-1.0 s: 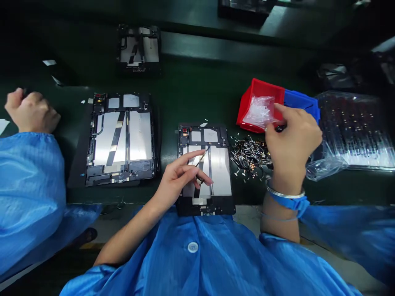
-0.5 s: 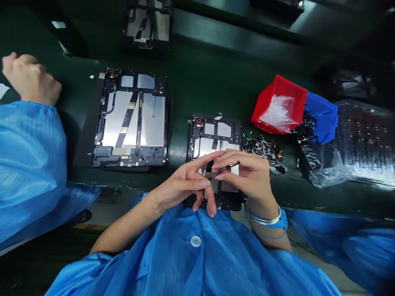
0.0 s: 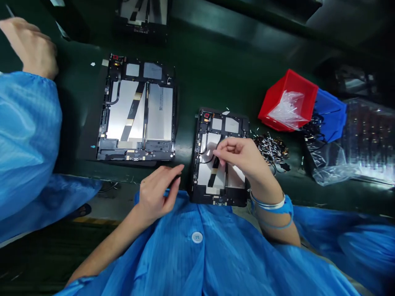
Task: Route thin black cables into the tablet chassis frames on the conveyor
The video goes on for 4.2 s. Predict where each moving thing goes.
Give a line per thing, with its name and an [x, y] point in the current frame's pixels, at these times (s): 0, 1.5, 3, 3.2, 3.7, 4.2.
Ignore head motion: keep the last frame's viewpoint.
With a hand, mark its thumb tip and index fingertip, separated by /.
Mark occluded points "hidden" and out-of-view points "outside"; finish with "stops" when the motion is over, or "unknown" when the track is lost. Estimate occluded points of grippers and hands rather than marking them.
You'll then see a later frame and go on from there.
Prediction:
thin black cable: [207, 159] [204, 152] [209, 144] [208, 139] [207, 140] [208, 143]
left hand: [181, 179]/[189, 164] [204, 178]/[204, 156] [209, 177]/[208, 153] stops
right hand: [209, 154]/[217, 157] [208, 146]/[210, 149] [210, 131]/[214, 133] [209, 131]/[211, 132] [209, 132]/[209, 132] [216, 148]/[206, 140]

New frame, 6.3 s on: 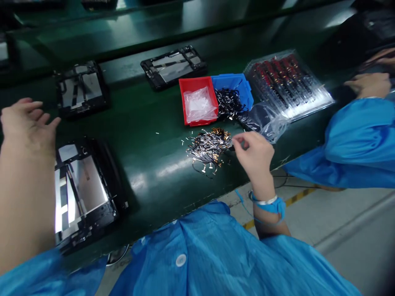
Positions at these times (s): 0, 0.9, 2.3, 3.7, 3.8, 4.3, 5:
open tablet chassis: [83, 191] [83, 191] [83, 191] [83, 191] [74, 196] [160, 173] [164, 180]
open tablet chassis: [173, 66] [173, 66] [173, 66] [173, 66] [173, 66] [173, 66] [111, 82]
thin black cable: hidden hidden [158, 154] [121, 184] [116, 186] [178, 159] [186, 138]
left hand: [48, 109]/[39, 91] [175, 169]/[178, 166] [160, 163]/[167, 152] outside [4, 213]/[16, 197] [111, 174]/[99, 159] [76, 83]/[85, 89]
right hand: [235, 139]/[231, 143] [271, 127]/[267, 129] [188, 126]/[180, 122] [112, 178]/[120, 179] [108, 181]/[115, 182] [181, 159]/[189, 160] [184, 138]/[188, 131]

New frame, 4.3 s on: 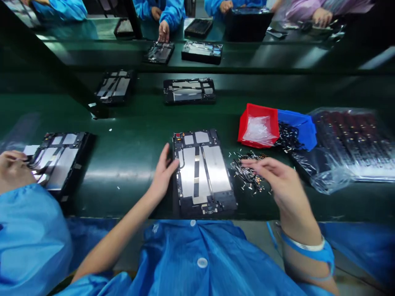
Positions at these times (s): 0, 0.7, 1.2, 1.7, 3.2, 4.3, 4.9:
open tablet chassis: [189, 90] [191, 85] [190, 115] [208, 178] stops
thin black cable: [242, 164] [251, 151] [261, 154] [243, 168] [184, 170] stops
left hand: [176, 154]/[168, 139] [172, 81]/[173, 86] [176, 140]/[172, 140] [212, 273]/[222, 249] [182, 207]/[186, 182] [183, 204]/[187, 182] [184, 204]/[190, 186]
right hand: [249, 166]/[252, 170] [249, 150]/[255, 146] [258, 152]/[265, 152] [243, 160]/[250, 157] [186, 165]/[187, 166] [185, 160]/[188, 162] [184, 160]/[186, 162]

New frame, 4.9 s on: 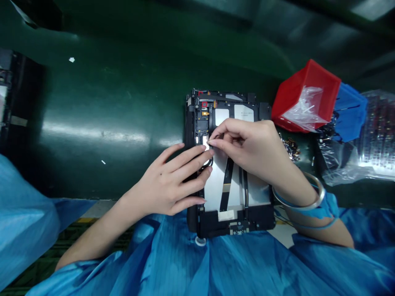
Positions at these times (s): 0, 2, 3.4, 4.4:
open tablet chassis: [233, 161] outside outside outside
thin black cable: hidden [340, 144] [303, 128] [262, 118]
left hand: [206, 200]/[213, 176] outside [328, 124]/[281, 143] [272, 120]/[269, 102]
right hand: [210, 139]/[211, 141] [342, 146]/[336, 140] [341, 136]/[326, 133] [343, 103]/[334, 94]

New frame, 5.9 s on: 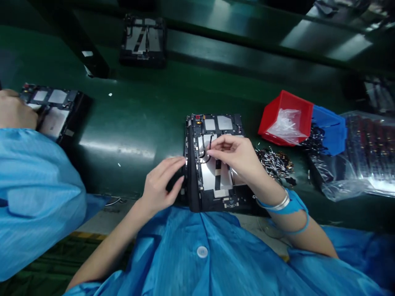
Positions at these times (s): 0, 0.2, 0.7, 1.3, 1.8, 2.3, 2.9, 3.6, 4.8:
thin black cable: [207, 154] [202, 155] [204, 153] [205, 152] [205, 150] [204, 148] [204, 146] [204, 143] [203, 143]
left hand: [181, 176]/[189, 161] [190, 183]/[196, 165] [195, 177]/[198, 164] [198, 176]/[200, 163] [204, 181]/[204, 160] [202, 180]/[205, 162] [202, 178]/[205, 163] [203, 180]/[205, 162] [203, 177]/[207, 160]
right hand: [203, 153]/[210, 151] [202, 150]/[204, 148] [205, 148]/[206, 149] [204, 147]/[208, 150] [205, 147]/[210, 149] [207, 145]/[206, 141] [218, 150]/[205, 145] [204, 136]/[206, 134] [205, 133]/[205, 132]

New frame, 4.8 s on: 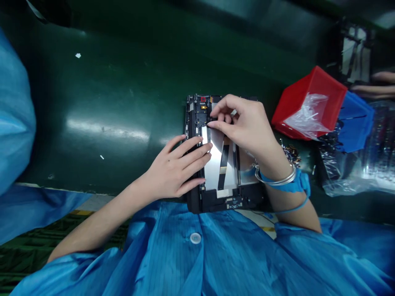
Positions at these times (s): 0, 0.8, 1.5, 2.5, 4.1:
thin black cable: [208, 136] [210, 136] [208, 135] [216, 146] hidden
left hand: [206, 179]/[210, 157] [204, 180]/[211, 158] [207, 175]/[213, 154] [192, 178]/[195, 148] [212, 5]/outside
right hand: [211, 122]/[211, 120] [222, 133]/[213, 124] [210, 123]/[212, 125] [265, 151]/[259, 132] [358, 164]/[349, 159]

